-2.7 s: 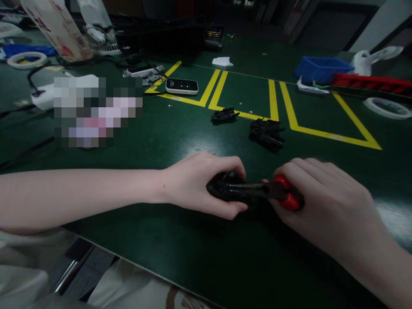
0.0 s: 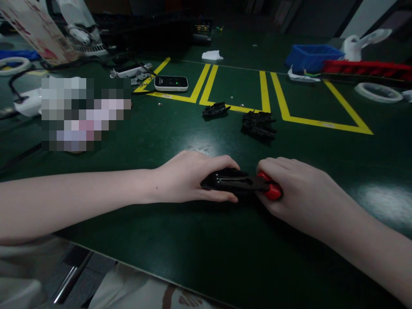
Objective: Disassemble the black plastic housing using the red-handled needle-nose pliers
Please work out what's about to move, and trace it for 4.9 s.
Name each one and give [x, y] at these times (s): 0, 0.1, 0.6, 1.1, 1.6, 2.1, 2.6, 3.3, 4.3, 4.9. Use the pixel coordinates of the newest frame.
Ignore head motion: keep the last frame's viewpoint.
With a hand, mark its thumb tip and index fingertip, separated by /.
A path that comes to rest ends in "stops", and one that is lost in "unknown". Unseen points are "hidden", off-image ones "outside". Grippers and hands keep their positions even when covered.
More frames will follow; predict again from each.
red-handled needle-nose pliers: [258, 184] [258, 185] [257, 182] [258, 182] [262, 182] [261, 181] [269, 179] [261, 185] stops
left hand: [234, 200]/[237, 175] [233, 200]/[236, 175] [239, 201]/[233, 182] [238, 201]/[237, 178] [238, 200]/[237, 180] [238, 200]/[235, 181] [240, 203]/[235, 184] [237, 204]/[235, 182] [238, 205]/[236, 183] [240, 208]/[235, 184]
right hand: [262, 188]/[267, 189] [262, 188]/[266, 189] [261, 181]/[264, 186] [263, 182]/[265, 186] [264, 182]/[267, 185] [267, 183]/[269, 187] [269, 181]/[272, 180] [263, 184]/[265, 188] stops

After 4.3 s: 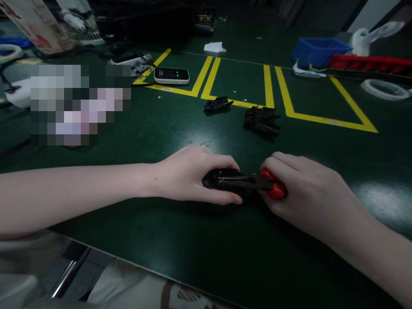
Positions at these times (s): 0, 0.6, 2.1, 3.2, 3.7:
red-handled needle-nose pliers: [262, 182] [262, 182] [262, 182] [263, 180] [331, 139]
left hand: [240, 202]/[238, 180] [242, 205]/[237, 181] [246, 203]/[234, 184] [247, 200]/[235, 178] [239, 190]/[254, 164]
right hand: [266, 181]/[268, 186] [267, 181]/[268, 186] [264, 182]/[267, 185] [264, 181]/[267, 182] [283, 155]/[292, 152]

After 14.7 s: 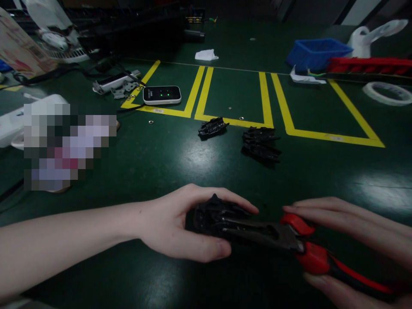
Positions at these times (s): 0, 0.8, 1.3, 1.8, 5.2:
black plastic housing: [219, 218] [220, 225] [218, 225] [218, 227] [217, 222]
left hand: [236, 262]/[261, 216] [239, 272]/[256, 220] [233, 271]/[253, 224] [225, 268]/[253, 224] [237, 266]/[247, 217]

